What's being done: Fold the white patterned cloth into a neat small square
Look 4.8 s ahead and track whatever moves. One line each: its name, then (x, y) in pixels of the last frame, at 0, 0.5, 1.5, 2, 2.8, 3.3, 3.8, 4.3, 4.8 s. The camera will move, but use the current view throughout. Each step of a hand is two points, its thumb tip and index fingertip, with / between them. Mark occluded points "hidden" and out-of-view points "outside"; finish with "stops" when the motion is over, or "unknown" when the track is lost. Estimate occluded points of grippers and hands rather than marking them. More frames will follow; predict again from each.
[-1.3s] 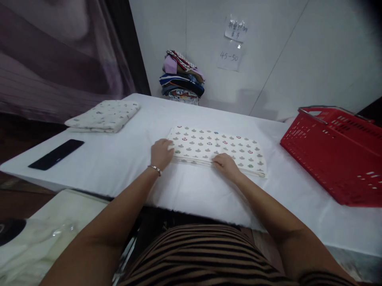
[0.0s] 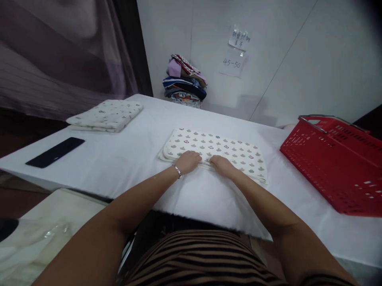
left hand: (197, 162)/(198, 163) (196, 164)/(198, 165) (202, 167)/(206, 165) stops
right hand: (212, 162)/(209, 165) (209, 165)/(208, 167) (217, 173)/(211, 165) (273, 178)/(270, 179) (262, 173)/(267, 179) (259, 175)/(266, 181) (265, 175)/(271, 179) stops

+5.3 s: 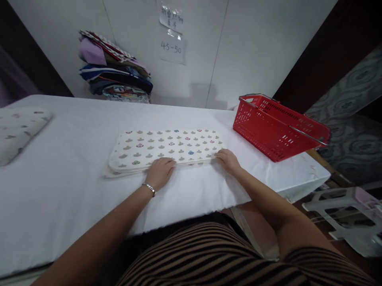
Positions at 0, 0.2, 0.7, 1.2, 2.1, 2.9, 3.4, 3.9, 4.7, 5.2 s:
left hand: (173, 167)/(176, 164) (183, 164)/(185, 163) (183, 161)/(183, 164) (188, 162)/(188, 164) (187, 164)/(188, 166) (187, 162)/(189, 161) (187, 161)/(190, 161) (187, 163)/(191, 163) stops
right hand: (218, 157)/(215, 157) (206, 160)/(203, 159) (203, 158)/(201, 160) (203, 159)/(201, 160) (202, 163)/(198, 160) (205, 161)/(202, 160) (204, 161)/(202, 160) (205, 160)/(202, 161) (231, 154)/(229, 157) (223, 155)/(230, 159)

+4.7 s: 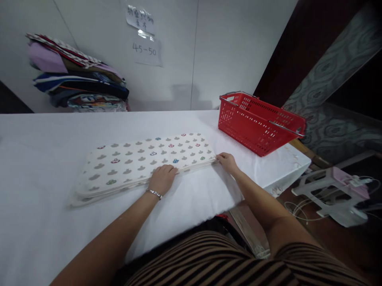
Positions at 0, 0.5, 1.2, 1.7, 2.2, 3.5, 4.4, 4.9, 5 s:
white patterned cloth: (155, 159) (154, 160) (154, 160) (154, 160) (153, 159) (153, 163) (160, 165) (165, 162) (163, 162)
left hand: (174, 174)/(176, 172) (174, 174)/(176, 172) (173, 175)/(176, 172) (167, 177)/(177, 172) (162, 175)/(171, 170) (218, 178)/(217, 167) (220, 180)/(217, 170) (216, 183)/(214, 176) (207, 183)/(206, 175)
right hand: (218, 156)/(217, 160) (210, 159)/(218, 161) (212, 158)/(218, 161) (210, 160)/(217, 162) (213, 156)/(216, 156) (208, 150)/(205, 145) (190, 148)/(192, 140) (185, 154)/(183, 146) (185, 153)/(183, 146)

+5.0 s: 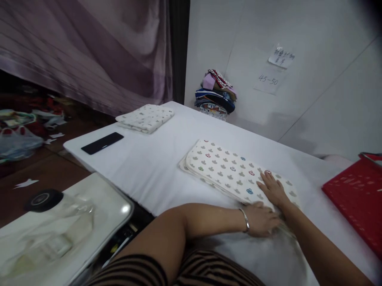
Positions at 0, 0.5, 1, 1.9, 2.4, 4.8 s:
white patterned cloth: (235, 175) (236, 175) (234, 175) (231, 173) (229, 171) (235, 173)
left hand: (275, 239)/(277, 227) (234, 208)/(236, 190) (204, 170)/(199, 159) (225, 155)/(222, 147) (225, 156)/(221, 148) unknown
right hand: (260, 182)/(261, 174) (244, 183)/(245, 173) (245, 178)/(246, 170) (228, 161)/(231, 153) (239, 163)/(243, 155) (297, 205)/(304, 201)

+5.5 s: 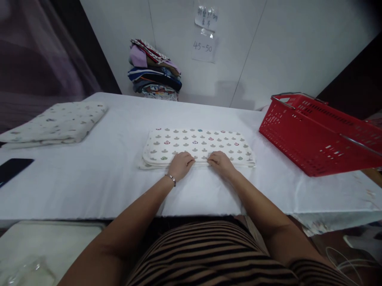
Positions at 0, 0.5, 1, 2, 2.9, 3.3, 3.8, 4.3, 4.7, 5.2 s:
left hand: (194, 160)/(195, 162) (199, 162)/(200, 163) (199, 163)/(201, 166) (198, 163)/(198, 164) (200, 164)/(202, 160) (200, 164)/(202, 161) (200, 164)/(203, 162) (199, 164)/(203, 163) (199, 164)/(203, 162) (195, 166)/(199, 164)
right hand: (208, 160)/(207, 163) (209, 160)/(207, 162) (209, 164)/(205, 162) (213, 163)/(211, 163) (225, 162)/(220, 159) (255, 159)/(255, 167) (250, 157)/(256, 162) (249, 160)/(255, 164) (250, 160)/(254, 160) (227, 162)/(227, 153)

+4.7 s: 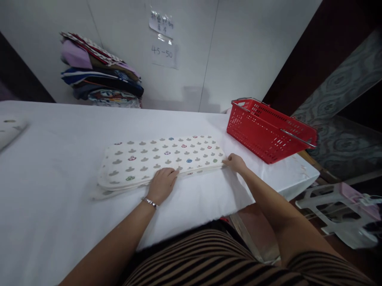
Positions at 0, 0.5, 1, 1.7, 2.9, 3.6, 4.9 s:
white patterned cloth: (168, 160) (174, 159) (175, 162) (175, 163) (173, 162) (172, 163) (169, 163)
left hand: (174, 177)/(178, 174) (170, 181)/(174, 177) (93, 198)/(95, 191) (109, 193)/(115, 201) (112, 194)/(117, 197) (109, 196)/(114, 198) (104, 187)/(94, 186)
right hand: (223, 161)/(226, 161) (203, 168)/(202, 159) (202, 167)/(202, 159) (117, 189)/(118, 192) (118, 189)/(117, 191) (117, 196)/(115, 195) (118, 197)/(111, 196)

